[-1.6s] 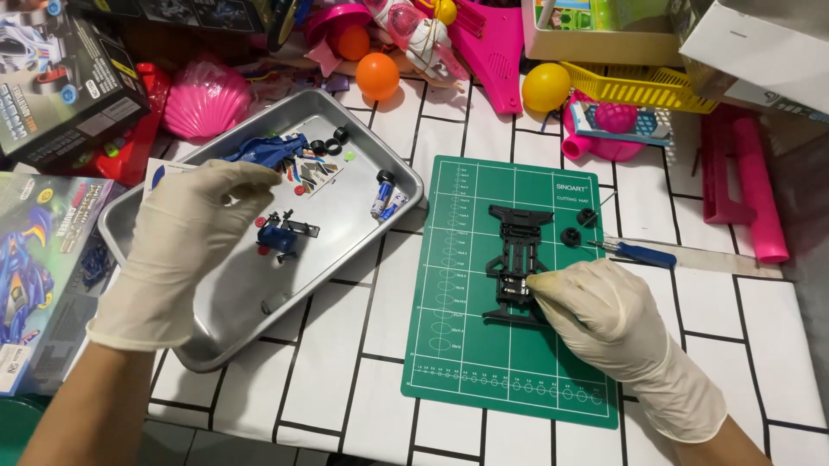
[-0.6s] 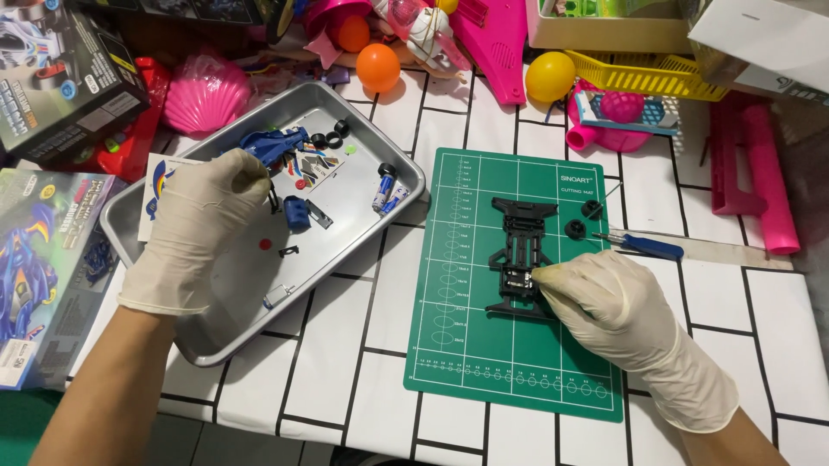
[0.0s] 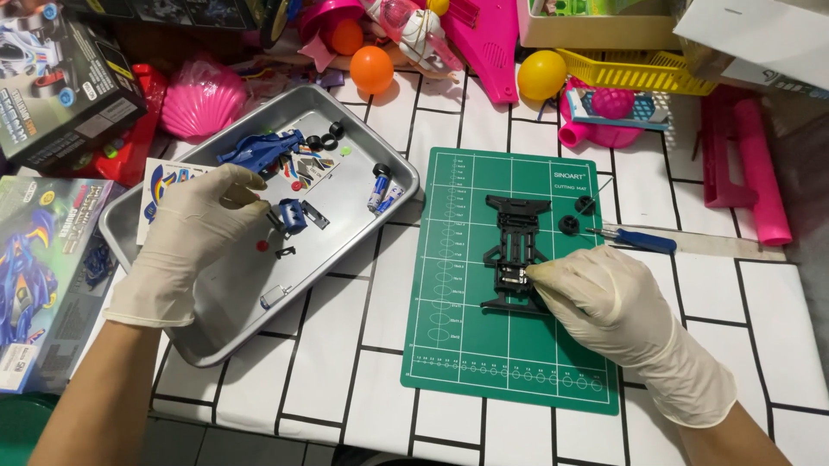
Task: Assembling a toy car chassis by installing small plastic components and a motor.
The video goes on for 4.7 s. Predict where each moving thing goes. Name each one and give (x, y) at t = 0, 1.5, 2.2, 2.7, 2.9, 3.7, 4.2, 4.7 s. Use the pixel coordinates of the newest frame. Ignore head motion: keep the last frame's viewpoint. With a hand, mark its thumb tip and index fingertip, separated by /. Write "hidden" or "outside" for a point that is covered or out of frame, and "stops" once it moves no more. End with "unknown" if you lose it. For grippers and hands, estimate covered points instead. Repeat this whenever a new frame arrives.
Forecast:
tiny black plastic switch piece: hidden hidden hidden hidden hidden (529, 220) (515, 210) (503, 218)
left hand: (262, 210)/(266, 192) (259, 234)/(268, 210) (272, 202)/(287, 188) (273, 194)/(275, 179) (335, 220)/(338, 187) (521, 222)/(512, 204) (517, 216)/(506, 193) (498, 240)/(498, 187)
right hand: (535, 277)/(532, 272) (540, 270)/(538, 268) (540, 272)/(537, 267) (541, 274)/(536, 269) (539, 270)/(536, 265) (532, 234)/(540, 223) (525, 210)/(522, 212) (523, 207)/(514, 207)

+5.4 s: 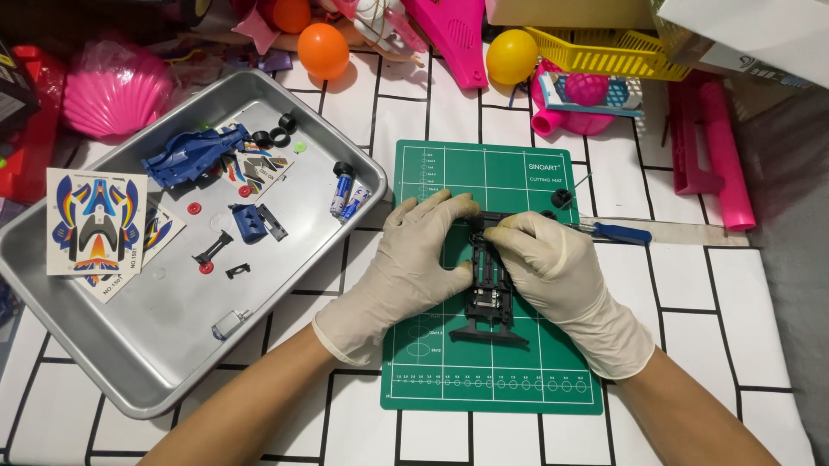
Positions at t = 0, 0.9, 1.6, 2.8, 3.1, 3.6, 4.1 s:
left hand: (469, 267)/(479, 203) (471, 270)/(481, 231) (474, 271)/(477, 237) (479, 245)/(481, 221) (376, 206)/(370, 202) (166, 248)/(205, 226) (218, 203)/(220, 189)
right hand: (496, 226)/(488, 237) (503, 229)/(490, 239) (502, 228)/(492, 234) (517, 239)/(511, 241) (530, 247)/(524, 252) (538, 240)/(539, 249) (543, 241)/(543, 243)

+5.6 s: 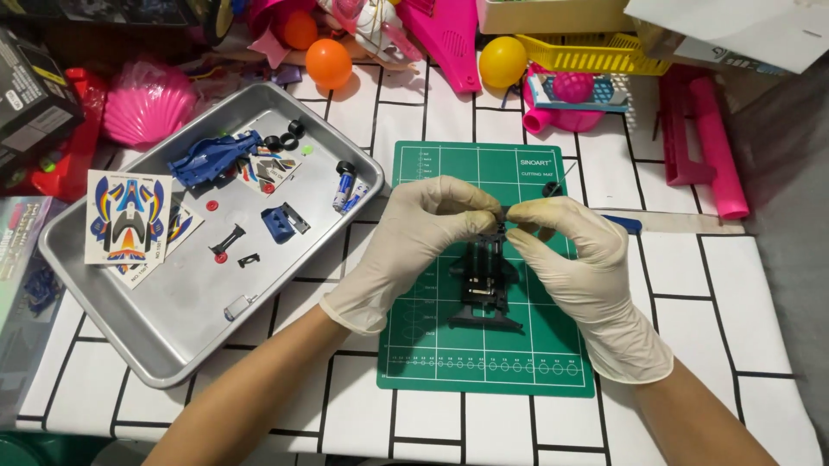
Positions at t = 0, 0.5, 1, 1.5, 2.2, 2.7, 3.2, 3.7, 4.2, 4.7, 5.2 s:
tiny black plastic switch piece: (501, 217) (502, 217) (480, 221) (481, 224) hidden hidden hidden hidden hidden hidden hidden
left hand: (499, 222)/(495, 202) (506, 226)/(499, 209) (465, 215)/(466, 190) (478, 229)/(481, 208) (480, 226)/(478, 211) (480, 228)/(479, 212) (480, 231)/(479, 215) (474, 231)/(486, 200) (475, 232)/(482, 201) (476, 235)/(487, 201) (476, 238)/(490, 205)
right hand: (506, 228)/(512, 208) (499, 224)/(514, 209) (495, 219)/(495, 212) (493, 218)/(488, 219) (497, 218)/(486, 222) (499, 219)/(491, 221) (495, 223)/(490, 225) (490, 225)/(489, 227) (492, 231)/(488, 224) (497, 225)/(483, 223) (496, 235)/(493, 235)

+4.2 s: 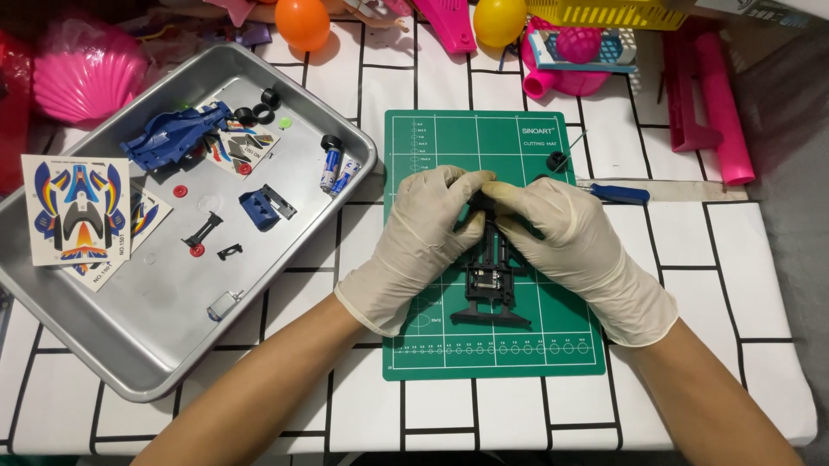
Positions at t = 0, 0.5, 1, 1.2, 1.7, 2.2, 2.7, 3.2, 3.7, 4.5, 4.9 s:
right hand: (499, 208)/(494, 200) (505, 202)/(490, 200) (504, 212)/(502, 212) (500, 215)/(501, 216) (502, 206)/(495, 210) (498, 213)/(493, 215) (498, 213)/(496, 213) (511, 215)/(502, 211) (506, 211)/(496, 207) (518, 207)/(490, 192) (516, 209)/(488, 190)

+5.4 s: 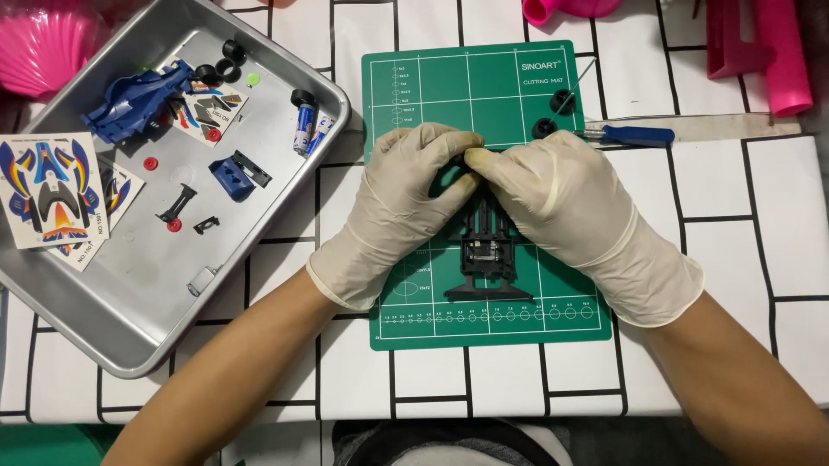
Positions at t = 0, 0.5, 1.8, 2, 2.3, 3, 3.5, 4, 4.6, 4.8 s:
black toy car chassis: (487, 225) (490, 223) (479, 207) stops
flat black plastic cover: (251, 170) (251, 170) (251, 170) (251, 170) (251, 170) (258, 171) (263, 172) (425, 141) (496, 161) (492, 160)
left hand: (478, 176)/(480, 136) (476, 172)/(476, 141) (462, 162)/(463, 133) (463, 162)/(464, 134) (461, 164)/(465, 135) (342, 115)/(340, 88) (246, 165)/(272, 172) (414, 145)/(411, 123) (484, 151)/(482, 132) (478, 156)/(475, 131)
right hand: (504, 155)/(467, 144) (498, 157)/(468, 153) (481, 167)/(486, 142) (482, 163)/(480, 141) (486, 167)/(480, 139) (513, 180)/(506, 180) (530, 174)/(519, 178) (512, 166)/(519, 161) (497, 189)/(511, 160) (500, 182)/(510, 158)

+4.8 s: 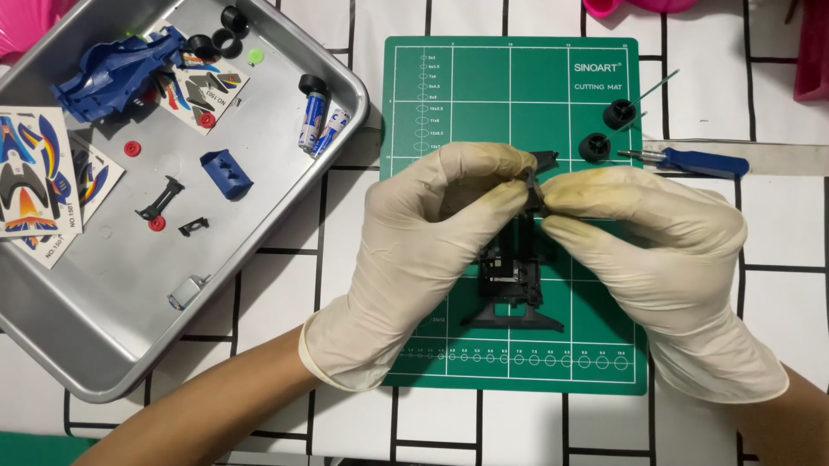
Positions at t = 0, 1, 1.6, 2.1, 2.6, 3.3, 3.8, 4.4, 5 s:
flat black plastic cover: (534, 194) (505, 182) stops
left hand: (522, 197)/(522, 166) (481, 226)/(487, 168) (483, 224)/(490, 177) (485, 223)/(488, 179) (484, 224)/(489, 179) (491, 224)/(488, 180) (493, 219)/(491, 179) (495, 227)/(495, 179) (481, 208)/(483, 171)
right hand: (539, 221)/(557, 196) (533, 185)/(525, 189) (538, 187)/(526, 192) (540, 187)/(526, 192) (540, 190)/(526, 189) (534, 189)/(526, 189) (539, 186)/(528, 186) (551, 199)/(526, 186) (543, 193)/(537, 177)

